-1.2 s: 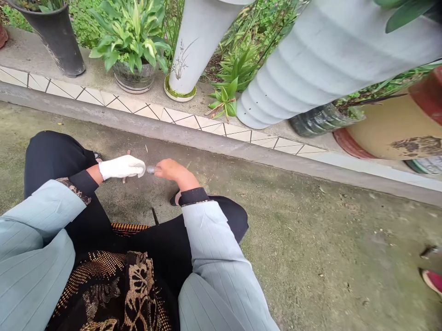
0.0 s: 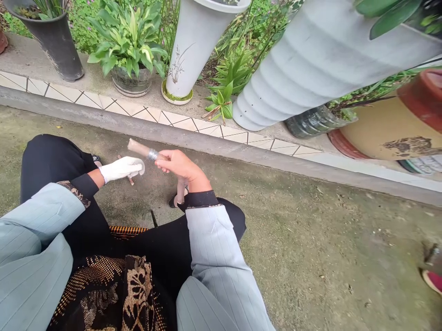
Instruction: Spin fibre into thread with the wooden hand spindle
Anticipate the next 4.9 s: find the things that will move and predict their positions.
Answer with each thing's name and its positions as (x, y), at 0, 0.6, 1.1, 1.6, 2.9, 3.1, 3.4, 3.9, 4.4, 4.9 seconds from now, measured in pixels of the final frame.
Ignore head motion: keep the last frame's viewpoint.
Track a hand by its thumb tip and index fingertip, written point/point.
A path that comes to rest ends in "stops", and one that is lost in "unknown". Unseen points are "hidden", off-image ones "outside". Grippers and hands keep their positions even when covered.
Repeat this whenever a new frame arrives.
pale wooden stick wound with grey thread: (163, 159) (153, 179) (171, 154) (152, 177) (177, 149) (167, 155) (152, 179) (172, 153) (151, 175) (156, 173)
reddish-brown wooden hand spindle: (129, 177) (122, 175) (120, 178) (118, 181) hidden hidden (125, 174) (125, 176) stops
left hand: (144, 168)/(141, 174) (142, 175)/(137, 180) (147, 176)/(142, 183) (141, 168)/(137, 173) (147, 175)/(142, 182) (146, 177)/(139, 183) (138, 163)/(135, 168) (146, 173)/(142, 180) (140, 162)/(137, 167) (140, 166)/(139, 172)
right hand: (155, 164)/(156, 166) (154, 183)/(155, 182) (163, 151)/(164, 155) (153, 182)/(153, 180) (171, 143)/(172, 148) (163, 157)/(166, 157) (153, 185)/(153, 183) (165, 147)/(165, 152) (148, 183)/(147, 182) (156, 178)/(158, 177)

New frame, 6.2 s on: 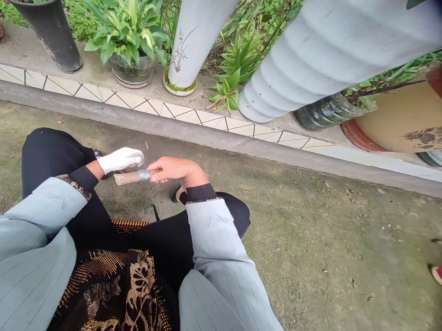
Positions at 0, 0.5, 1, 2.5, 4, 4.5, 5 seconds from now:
pale wooden stick wound with grey thread: (153, 174) (161, 160) (151, 169) (153, 181) (157, 179) (172, 152) (181, 144)
left hand: (142, 160)/(140, 165) (144, 167)/(140, 172) (144, 157)/(140, 162) (142, 159)/(139, 164) (140, 158)/(138, 162) (146, 172)/(143, 179) (145, 165)/(142, 171)
right hand: (152, 183)/(153, 182) (160, 165)/(162, 165) (149, 175)/(153, 175) (156, 188)/(157, 187) (158, 185)/(160, 185) (168, 155)/(171, 155) (172, 140)/(174, 144)

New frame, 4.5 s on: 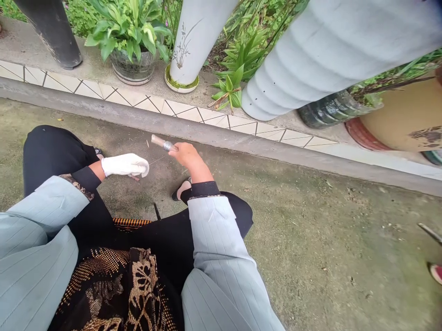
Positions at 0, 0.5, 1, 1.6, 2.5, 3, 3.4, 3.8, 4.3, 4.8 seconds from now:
pale wooden stick wound with grey thread: (173, 151) (183, 142) (161, 172) (172, 132) (164, 158) (187, 130) (164, 154) (187, 134) (189, 129) (182, 138)
reddish-brown wooden hand spindle: (131, 176) (129, 173) (122, 175) (125, 170) (130, 164) (133, 165) (139, 170) (138, 166) (140, 166) (149, 163)
left hand: (147, 171)/(144, 177) (146, 163)/(143, 169) (145, 166)/(140, 171) (149, 154)/(145, 160) (153, 144)/(145, 147) (160, 147)/(154, 154) (157, 138)/(151, 142) (157, 146)/(150, 151) (156, 137)/(150, 144) (159, 145)/(154, 149)
right hand: (169, 154)/(172, 153) (174, 138)/(175, 143) (161, 177)/(164, 178) (167, 136)/(170, 137) (164, 163)/(167, 163) (182, 129)/(184, 133) (161, 162)/(162, 163) (180, 136)/(183, 139) (184, 121)/(184, 129) (179, 141)/(181, 142)

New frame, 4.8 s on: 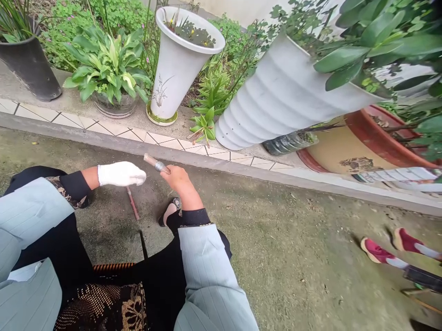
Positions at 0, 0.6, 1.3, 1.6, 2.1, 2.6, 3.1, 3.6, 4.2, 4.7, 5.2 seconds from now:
pale wooden stick wound with grey thread: (165, 170) (162, 187) (163, 179) (169, 168) (180, 165) (164, 183) (154, 195) (169, 168) (181, 164) (148, 200) (174, 165)
reddish-brown wooden hand spindle: (132, 201) (132, 201) (131, 203) (129, 204) (128, 203) (129, 203) (130, 204) (129, 209) (138, 195) (134, 194) (143, 197)
left hand: (142, 182)/(137, 186) (147, 178)/(143, 182) (145, 174)/(140, 178) (144, 187)/(139, 191) (145, 181)/(140, 186) (143, 179)/(138, 183) (141, 181)/(136, 185) (144, 193)/(141, 200) (144, 183)/(140, 189) (143, 176)/(138, 179) (147, 193)/(142, 199)
right hand: (162, 173)/(164, 173) (155, 191)/(157, 190) (155, 184)/(156, 183) (164, 170)/(167, 171) (175, 158)/(173, 162) (156, 188)/(154, 186) (155, 202)/(158, 202) (164, 170)/(167, 172) (175, 158)/(174, 162) (150, 207)/(150, 207) (167, 165)/(169, 167)

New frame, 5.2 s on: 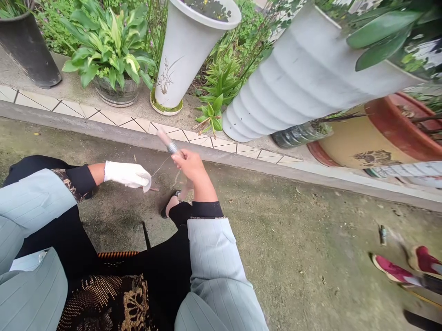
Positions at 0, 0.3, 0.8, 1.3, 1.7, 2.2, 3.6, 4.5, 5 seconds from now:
pale wooden stick wound with grey thread: (178, 156) (157, 189) (181, 156) (167, 164) (154, 176) (166, 167) (168, 175) (161, 168) (153, 189)
reddish-brown wooden hand spindle: (147, 188) (136, 189) (147, 178) (141, 176) (138, 180) (142, 180) (138, 178) (136, 178) (130, 176)
left hand: (151, 184)/(146, 190) (147, 175)/(140, 179) (145, 180)/(141, 185) (136, 161)/(135, 166) (137, 175)/(131, 179) (137, 186)/(134, 191) (136, 172)/(132, 177) (133, 183)/(131, 183) (138, 173)/(140, 174)
right hand: (172, 156)/(173, 158) (159, 194)/(160, 194) (174, 150)/(174, 155) (159, 169)/(159, 169) (154, 183)/(157, 182) (159, 161)/(162, 166) (160, 176)/(159, 175) (154, 165)/(155, 168) (148, 203)/(148, 198)

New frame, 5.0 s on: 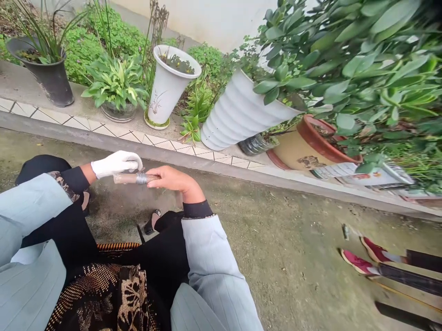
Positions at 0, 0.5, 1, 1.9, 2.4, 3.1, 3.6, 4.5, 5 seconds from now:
pale wooden stick wound with grey thread: (151, 178) (159, 160) (155, 159) (155, 159) (158, 157) (160, 154) (149, 177) (163, 152) (153, 176)
reddish-brown wooden hand spindle: (133, 171) (136, 172) (136, 169) (136, 164) (133, 173) (136, 165) (140, 168) (134, 176) (130, 181)
left hand: (139, 168)/(140, 170) (143, 174)/(140, 180) unknown
right hand: (147, 188)/(147, 186) (154, 162)/(155, 162) (149, 163)/(147, 163) (150, 157)/(151, 160) (150, 158)/(151, 161) (152, 158)/(152, 158) (151, 181)/(150, 181) (155, 151)/(156, 154) (152, 182)/(155, 181)

